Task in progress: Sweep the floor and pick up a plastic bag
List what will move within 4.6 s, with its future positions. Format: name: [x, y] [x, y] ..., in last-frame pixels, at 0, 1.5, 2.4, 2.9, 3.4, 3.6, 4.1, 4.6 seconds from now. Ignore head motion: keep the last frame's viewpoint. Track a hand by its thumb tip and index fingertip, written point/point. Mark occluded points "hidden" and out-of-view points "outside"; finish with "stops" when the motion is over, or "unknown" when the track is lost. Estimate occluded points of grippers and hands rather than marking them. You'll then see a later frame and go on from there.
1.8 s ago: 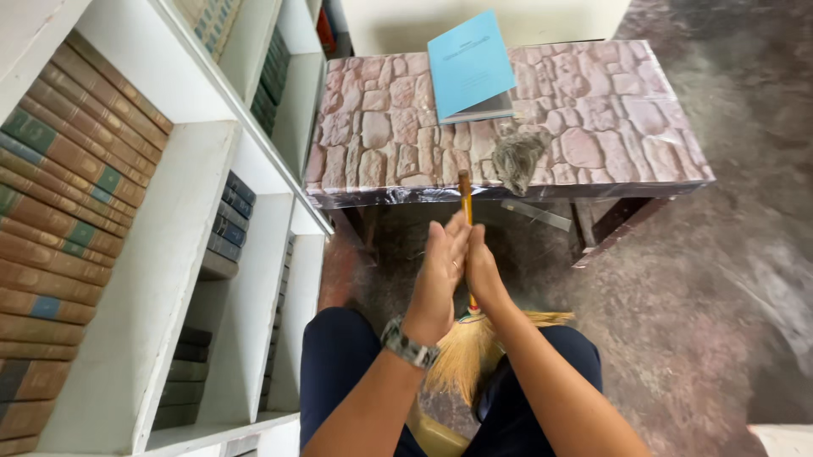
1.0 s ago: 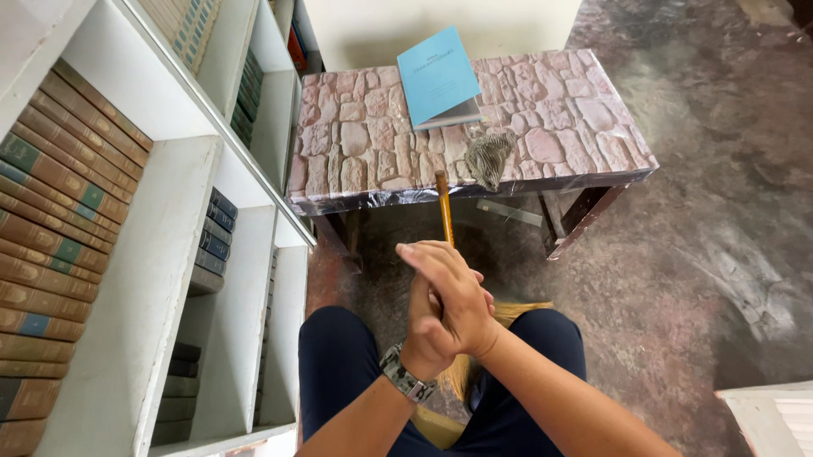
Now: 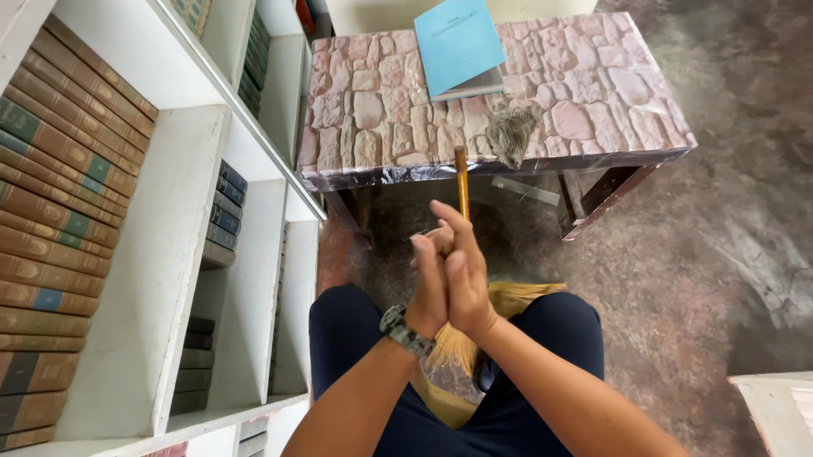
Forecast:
left hand: [447, 254]/[468, 259] [411, 243]/[455, 231] [469, 249]/[445, 197] [448, 209]/[426, 181] [470, 210]/[443, 185] [474, 199]/[446, 175] [393, 204]/[414, 213] [421, 222]/[456, 210]
right hand: [468, 241]/[461, 256] [477, 300]/[446, 222] [522, 249]/[464, 237] [522, 234]/[472, 213] [512, 224]/[449, 220] [519, 234]/[456, 222] [466, 241]/[439, 230] [458, 188]/[473, 183]

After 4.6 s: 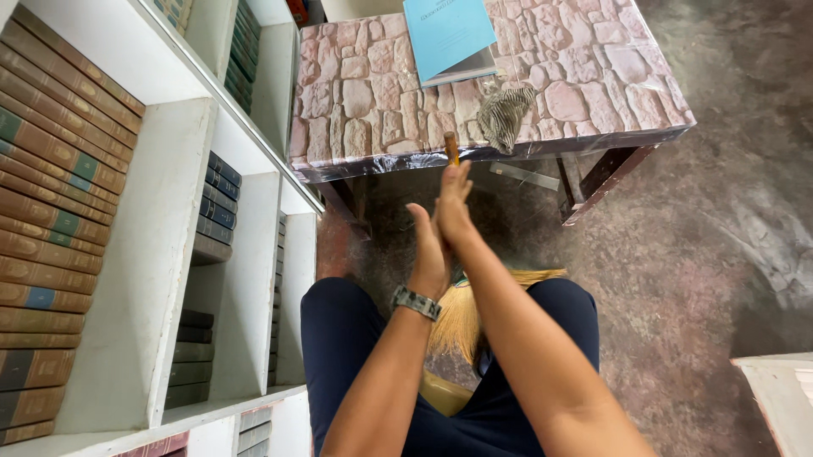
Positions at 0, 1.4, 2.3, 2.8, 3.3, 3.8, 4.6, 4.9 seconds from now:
left hand: [413, 202]/[452, 190] [393, 171]/[404, 178] [461, 217]/[477, 205] [423, 160]/[401, 175] [397, 183]/[412, 187] [450, 217]/[464, 207] [424, 211]/[409, 219] [385, 142]/[405, 143]
right hand: [452, 167]/[470, 162] [463, 215]/[437, 204] [522, 155]/[495, 155] [474, 206]/[428, 201] [455, 191]/[436, 188] [507, 158]/[484, 161] [573, 184]/[496, 150] [449, 239]/[439, 224]

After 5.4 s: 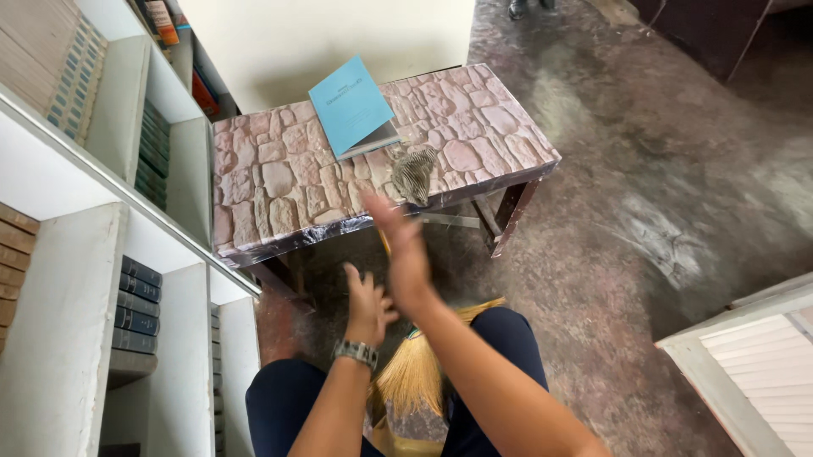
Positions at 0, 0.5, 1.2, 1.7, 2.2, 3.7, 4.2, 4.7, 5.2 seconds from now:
left hand: [346, 268]/[371, 274] [363, 253]/[356, 233] [276, 280]/[338, 250] [309, 282]/[357, 267] [316, 279]/[359, 266] [347, 275]/[374, 267] [354, 280]/[366, 276] [334, 278]/[364, 266] [343, 276]/[367, 268]
right hand: [434, 216]/[384, 191] [406, 212]/[371, 209] [435, 269]/[393, 286] [455, 265]/[396, 268] [468, 261]/[410, 257] [415, 239]/[369, 225] [408, 229]/[365, 218] [389, 252]/[345, 241] [399, 230]/[357, 221]

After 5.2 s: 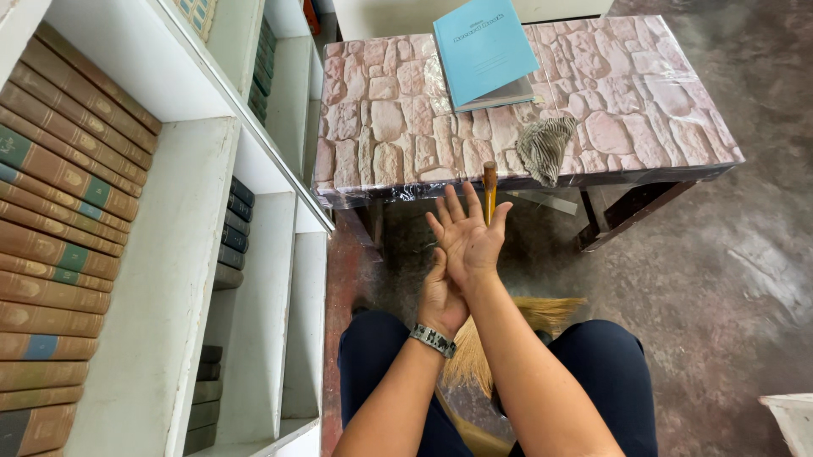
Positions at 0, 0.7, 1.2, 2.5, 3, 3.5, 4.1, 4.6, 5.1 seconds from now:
straw broom with yellow handle: [489, 218] [489, 218] [489, 218] [489, 218] [489, 218] [489, 218] [489, 218] [489, 218] [487, 294]
left hand: [439, 247]/[465, 243] [450, 259]/[453, 264] [440, 262]/[452, 261] [441, 258]/[474, 255] [499, 269]/[538, 260] [395, 253]/[434, 242] [378, 250]/[412, 245] [472, 273]/[465, 271] [478, 303]/[472, 302]
right hand: [515, 212]/[467, 190] [504, 213]/[454, 192] [481, 224]/[433, 209] [441, 232]/[456, 193] [464, 287]/[449, 253] [510, 226]/[501, 212] [468, 265]/[470, 247] [472, 273]/[469, 265] [472, 281]/[469, 276]

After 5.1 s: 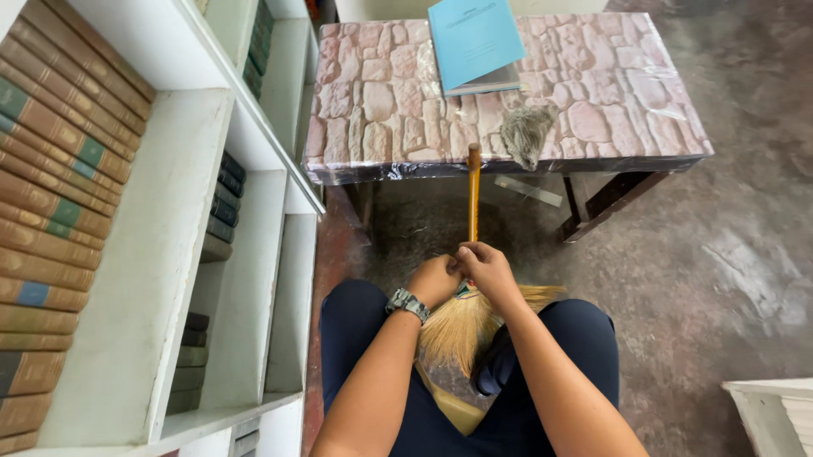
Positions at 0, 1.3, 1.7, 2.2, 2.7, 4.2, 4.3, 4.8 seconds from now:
straw broom with yellow handle: [473, 267] [556, 294] [732, 355] outside outside outside outside outside
left hand: [465, 277]/[459, 276] [493, 303]/[480, 306] [542, 280]/[517, 282] [777, 382]/[734, 373] [770, 346]/[732, 341] [732, 254]/[707, 257] [730, 264]/[707, 266] outside
right hand: [459, 254]/[457, 250] [617, 326]/[626, 338] outside outside outside outside outside outside

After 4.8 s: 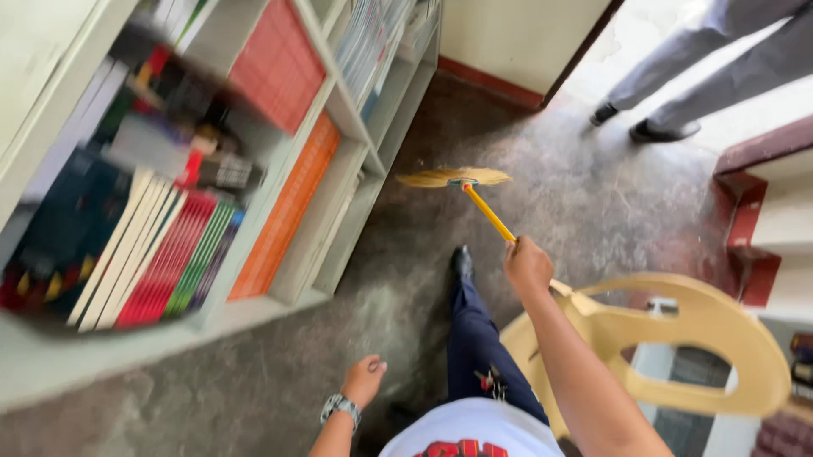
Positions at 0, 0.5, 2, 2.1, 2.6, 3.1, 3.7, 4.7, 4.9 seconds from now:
straw broom with yellow handle: [475, 198] [475, 81] [328, 441] outside [246, 345] [245, 444] outside outside outside
left hand: [388, 367]/[383, 361] [441, 281]/[435, 282] [400, 438]/[401, 436] [390, 452]/[392, 450] [365, 435]/[370, 431] [336, 407]/[344, 403] [402, 391]/[410, 388] [481, 383]/[481, 375] [487, 390]/[487, 380]
right hand: [511, 247]/[517, 257] [482, 119]/[486, 124] [366, 385]/[371, 378] [349, 389]/[347, 381] [285, 353]/[295, 338] [284, 354]/[283, 349] [304, 398]/[310, 390] [436, 425]/[439, 416] [442, 423]/[446, 419]

